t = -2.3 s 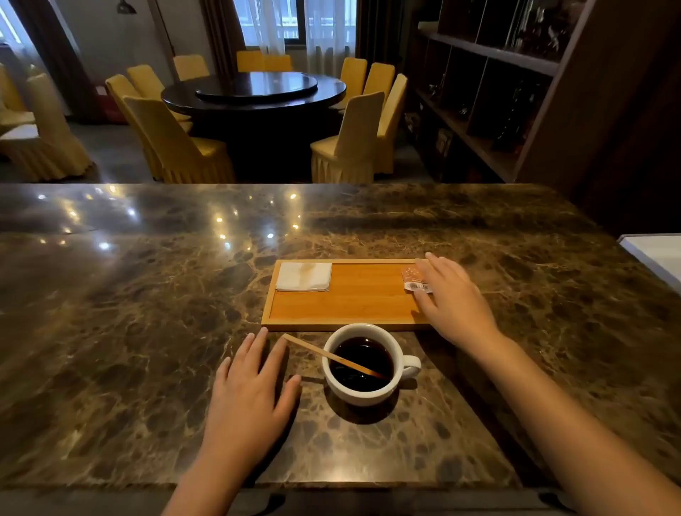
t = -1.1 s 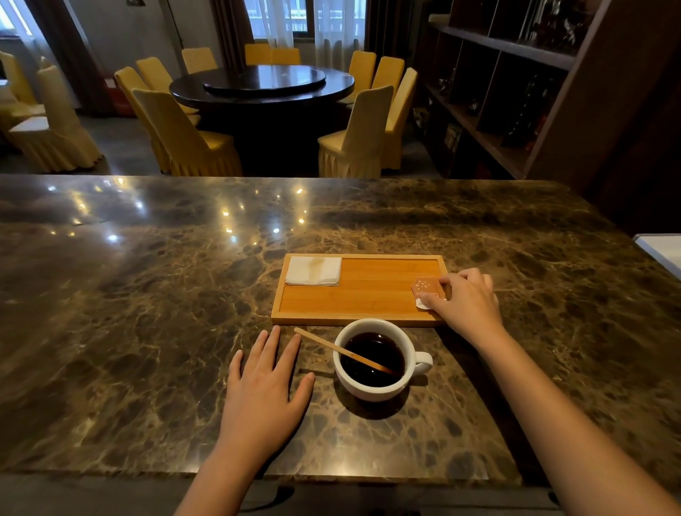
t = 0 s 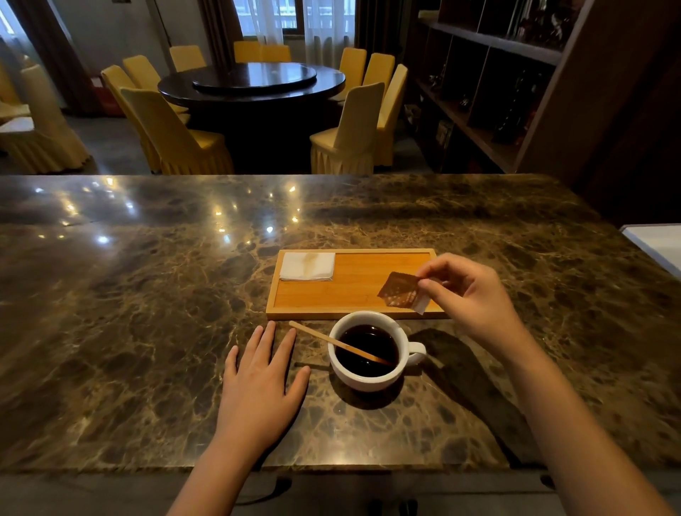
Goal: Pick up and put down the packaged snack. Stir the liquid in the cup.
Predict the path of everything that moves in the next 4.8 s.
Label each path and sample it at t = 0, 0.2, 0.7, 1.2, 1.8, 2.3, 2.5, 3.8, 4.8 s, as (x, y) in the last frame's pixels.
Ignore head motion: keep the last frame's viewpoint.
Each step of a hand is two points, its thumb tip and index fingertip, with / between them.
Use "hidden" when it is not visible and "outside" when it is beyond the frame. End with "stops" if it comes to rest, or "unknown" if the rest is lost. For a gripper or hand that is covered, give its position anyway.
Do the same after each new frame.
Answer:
small brown and white packet: (403, 291) (391, 299) (386, 292) (436, 257) (422, 275) (417, 264) stops
wooden stirrer: (339, 344) (339, 344) (339, 344) (339, 344) (339, 344) (339, 344) (339, 344) (398, 316) (402, 347)
right hand: (417, 283)/(410, 278) (403, 284)/(392, 280) (401, 279)/(392, 276) (445, 267)/(446, 261) (436, 269)/(437, 265) (413, 282)/(407, 266) (412, 276)/(406, 263) (403, 296)/(398, 292) (410, 337)/(401, 340)

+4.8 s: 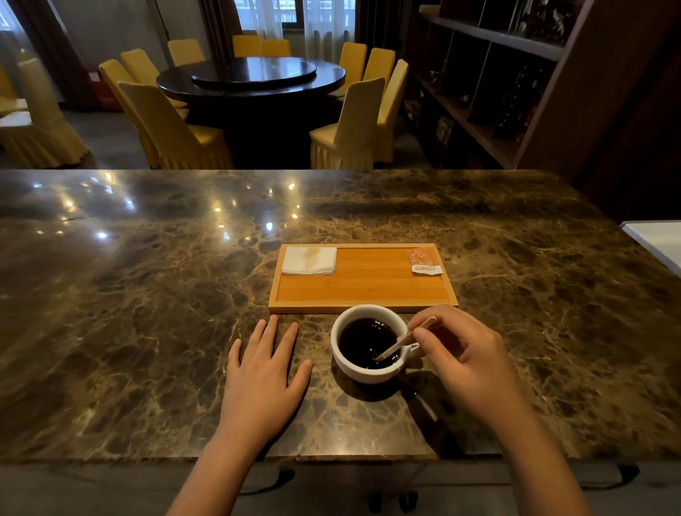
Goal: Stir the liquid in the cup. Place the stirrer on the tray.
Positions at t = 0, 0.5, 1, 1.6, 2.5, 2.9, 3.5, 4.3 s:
wooden stirrer: (404, 339) (410, 333) (391, 335) (412, 338) (404, 345) (442, 307) (362, 234) (302, 268)
right hand: (412, 329)/(404, 332) (418, 329)/(409, 327) (410, 324)/(400, 323) (421, 332)/(413, 331) (418, 336)/(408, 337) (466, 288)/(454, 286) (376, 229)/(367, 216) (307, 291)/(297, 282)

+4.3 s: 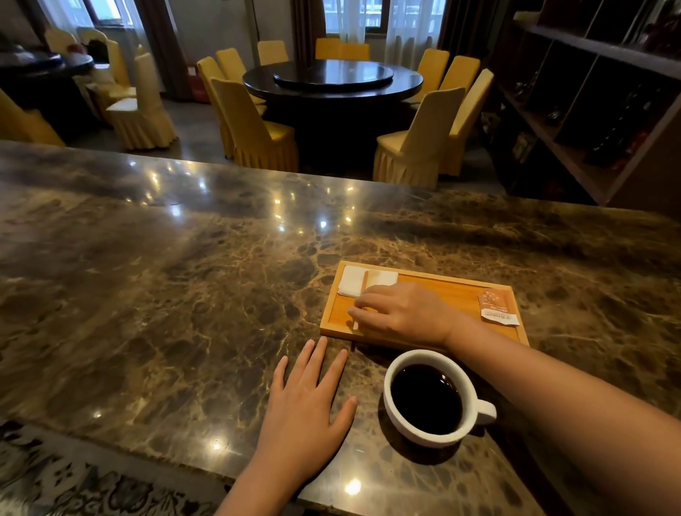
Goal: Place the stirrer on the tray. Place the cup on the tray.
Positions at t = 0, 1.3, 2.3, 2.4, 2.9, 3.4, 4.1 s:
wooden stirrer: (361, 295) (363, 310) stops
white coffee cup: (430, 398) (430, 400) (456, 344) (460, 321) (447, 296) (444, 300) (442, 293)
right hand: (363, 319)/(353, 308) (485, 408)/(463, 388) (507, 333)/(498, 357) (511, 313)/(500, 336) (492, 289)/(476, 307) (488, 296)/(474, 310) (487, 287)/(474, 297)

